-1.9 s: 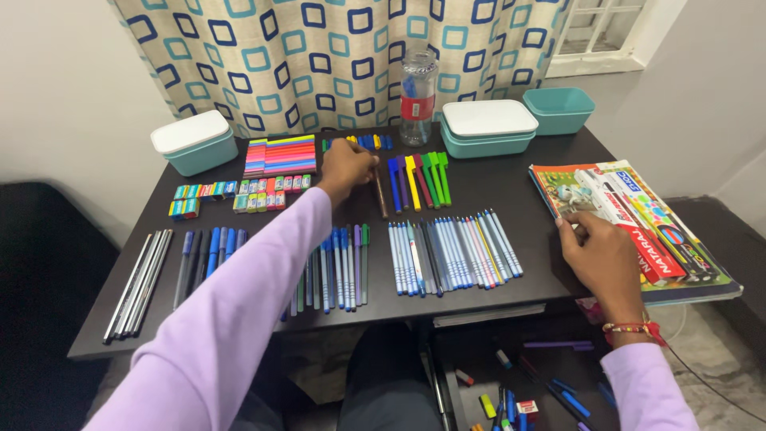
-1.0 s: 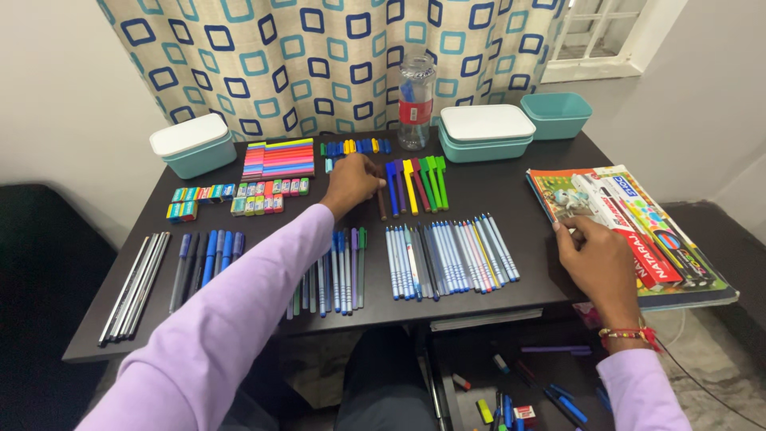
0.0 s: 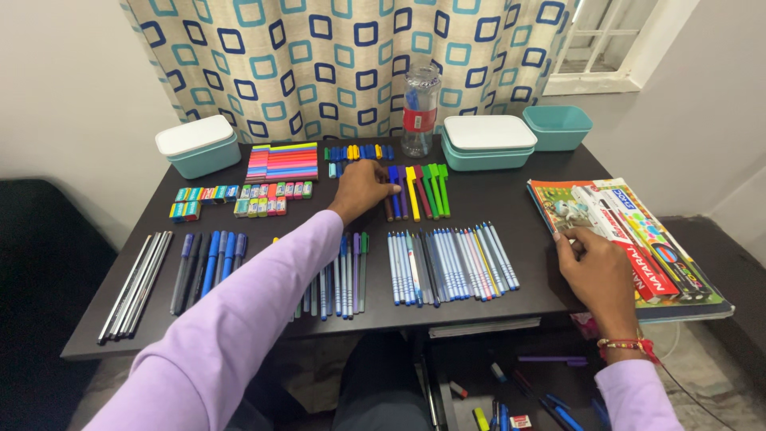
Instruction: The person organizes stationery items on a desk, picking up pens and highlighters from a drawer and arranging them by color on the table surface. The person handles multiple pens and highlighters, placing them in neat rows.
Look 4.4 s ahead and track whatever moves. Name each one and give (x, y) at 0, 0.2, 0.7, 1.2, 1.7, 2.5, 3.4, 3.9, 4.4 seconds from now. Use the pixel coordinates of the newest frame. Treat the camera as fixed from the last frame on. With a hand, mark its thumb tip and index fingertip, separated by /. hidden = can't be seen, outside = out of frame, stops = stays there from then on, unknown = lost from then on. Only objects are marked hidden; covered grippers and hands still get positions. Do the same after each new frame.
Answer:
purple pen: (552, 359) (552, 359) (552, 359) (552, 359) (552, 359) (552, 359) (545, 379) (542, 380) (559, 395)
left hand: (397, 190)/(384, 178) (398, 189)/(383, 178) (426, 197)/(416, 175) (461, 265)/(460, 235) (502, 373)/(508, 357) (486, 375)/(488, 363) (486, 378)/(487, 368) (484, 377)/(485, 367) (518, 381)/(521, 357)
right hand: (558, 236)/(564, 238) (558, 237)/(564, 238) (554, 233)/(567, 242) (552, 263)/(574, 274) (596, 359)/(599, 354) (563, 426)/(583, 407) (568, 385)/(562, 364) (561, 361)/(573, 357) (582, 392)/(601, 376)

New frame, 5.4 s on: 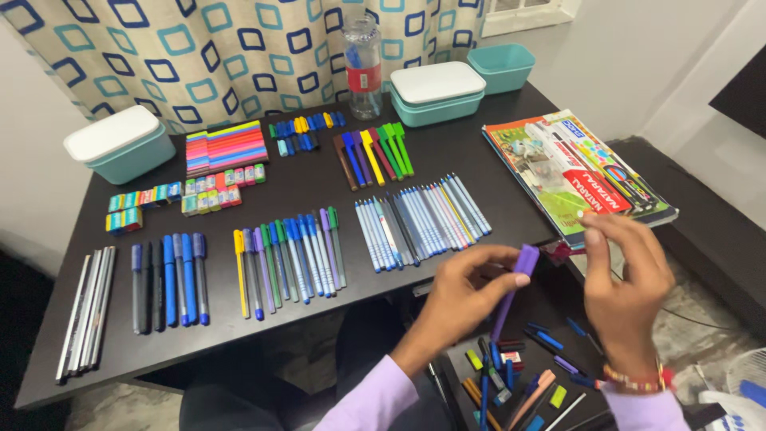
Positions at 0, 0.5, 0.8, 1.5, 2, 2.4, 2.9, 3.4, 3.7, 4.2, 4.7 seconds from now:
purple pen: (512, 291) (453, 215) (395, 186) (339, 173) (383, 142) (425, 146) (428, 154) (422, 160) (422, 161) (423, 157) (412, 154)
left hand: (525, 280)/(520, 256) (464, 191)/(458, 175) (401, 159)/(394, 152) (341, 151)/(330, 156) (382, 122)/(370, 122) (421, 123)/(406, 118) (420, 130)/(409, 120) (419, 130)/(414, 123) (426, 149)/(420, 134) (424, 146)/(416, 133) (418, 147)/(409, 135)
right hand: (589, 231)/(589, 226) (518, 169)/(531, 175) (516, 175)/(527, 181) stops

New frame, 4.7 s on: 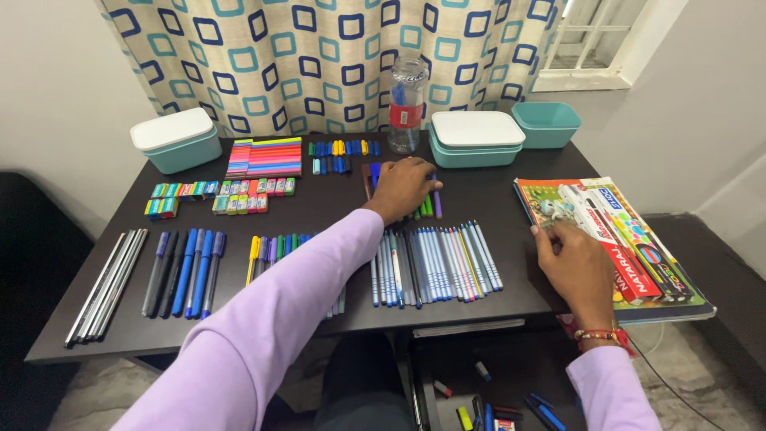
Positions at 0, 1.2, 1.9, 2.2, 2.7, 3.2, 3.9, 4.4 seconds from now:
small white eraser with teal sleeve: (482, 371) (482, 371) (482, 371) (482, 371) (482, 371) (482, 371) (481, 369) (507, 350)
left hand: (439, 186)/(432, 172) (292, 233)/(288, 205) (254, 238)/(261, 221) (255, 242)/(260, 225) (266, 246)/(270, 230) (276, 251)/(278, 232) (264, 247)/(271, 232) (252, 246)/(258, 234)
right hand: (536, 229)/(549, 242) (534, 231)/(550, 240) (532, 230)/(547, 238) (533, 230)/(547, 242) (537, 230)/(549, 241) (534, 336)/(548, 356) (481, 374)/(487, 358) (502, 358)/(513, 343)

